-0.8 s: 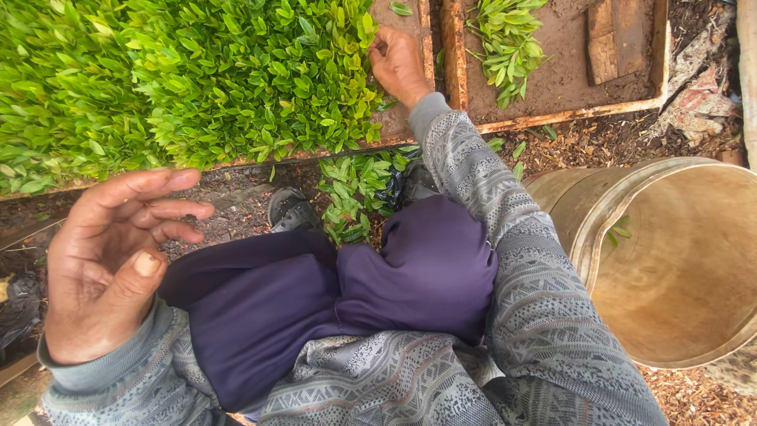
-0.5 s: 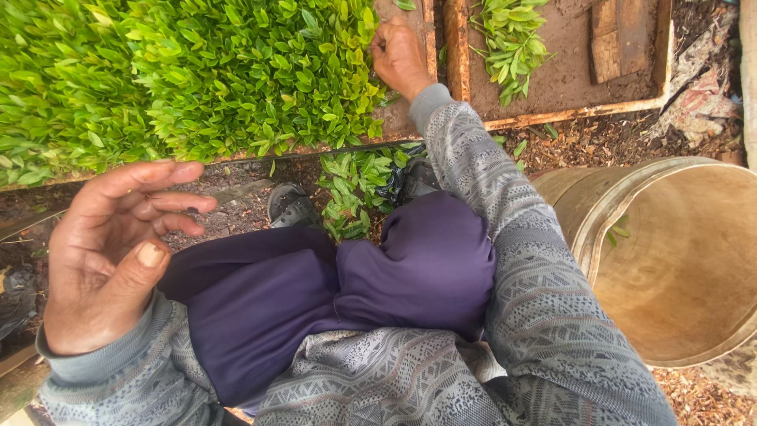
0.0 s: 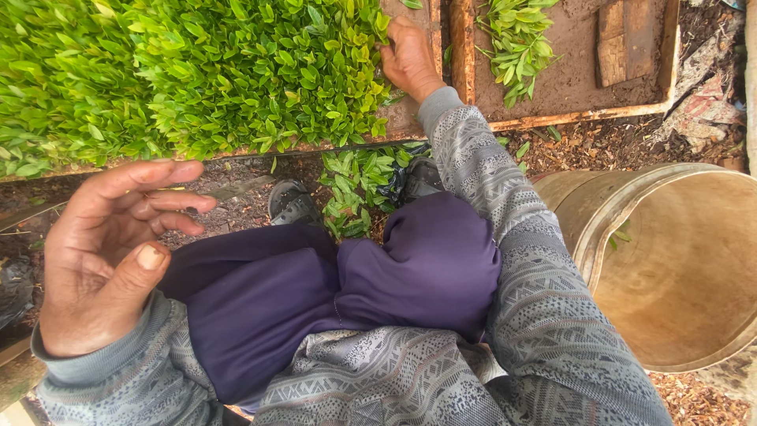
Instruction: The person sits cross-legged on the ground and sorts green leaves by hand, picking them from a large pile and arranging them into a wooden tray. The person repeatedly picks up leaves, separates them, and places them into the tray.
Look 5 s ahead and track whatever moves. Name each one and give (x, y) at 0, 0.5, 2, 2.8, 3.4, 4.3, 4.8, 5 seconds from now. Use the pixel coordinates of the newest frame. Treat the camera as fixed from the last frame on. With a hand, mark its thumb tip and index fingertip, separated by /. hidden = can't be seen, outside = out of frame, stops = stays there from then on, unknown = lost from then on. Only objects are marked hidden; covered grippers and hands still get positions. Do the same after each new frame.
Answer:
left hand: (163, 246)/(159, 164) (163, 247)/(156, 166) (156, 258)/(153, 179) (154, 260)/(149, 172) (155, 260)/(148, 174) (145, 264)/(144, 181) (148, 274)/(141, 191) (150, 273)/(147, 192)
right hand: (384, 46)/(380, 36) (381, 48)/(381, 39) (508, 10)/(508, 18) (383, 61)/(385, 54) (378, 64)/(374, 52) (376, 54)/(374, 41) (532, 60)/(540, 54) (547, 65)/(552, 61)

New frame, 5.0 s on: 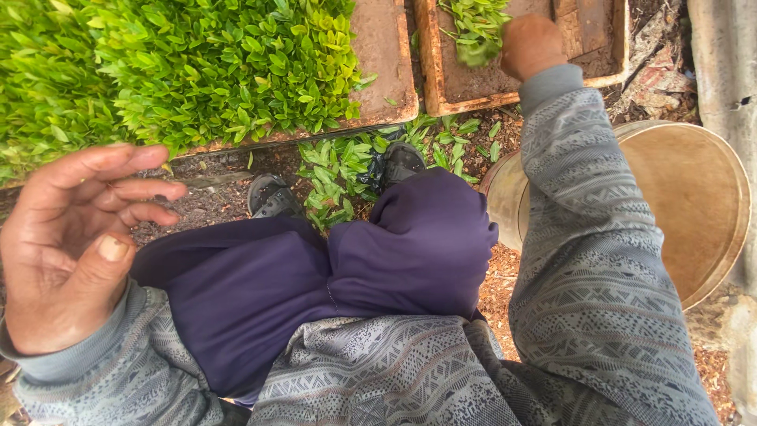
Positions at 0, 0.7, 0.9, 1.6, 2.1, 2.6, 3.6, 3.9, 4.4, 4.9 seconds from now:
green leafy sprig: (479, 45) (341, 43) (343, 45) (340, 47) (338, 48) (341, 52) hidden hidden hidden hidden
green leafy sprig: hidden hidden hidden hidden hidden hidden hidden (479, 28) (436, 44) (361, 61)
left hand: (123, 235)/(116, 161) (127, 228)/(113, 147) (131, 229)/(116, 146) (136, 229)/(119, 151) (130, 225)/(117, 148) (115, 235)/(101, 162) (113, 239)/(94, 167) (111, 237)/(90, 168) (116, 233)/(97, 166) (114, 231)/(95, 163)
right hand: (508, 47)/(513, 42) (358, 64)/(342, 59) (357, 63)/(348, 64) (356, 65)/(353, 68) (356, 71)/(350, 66) (357, 71)/(349, 62) (461, 45)/(460, 40) (470, 45)/(465, 47) (430, 68)/(447, 38) (354, 78)/(357, 72)

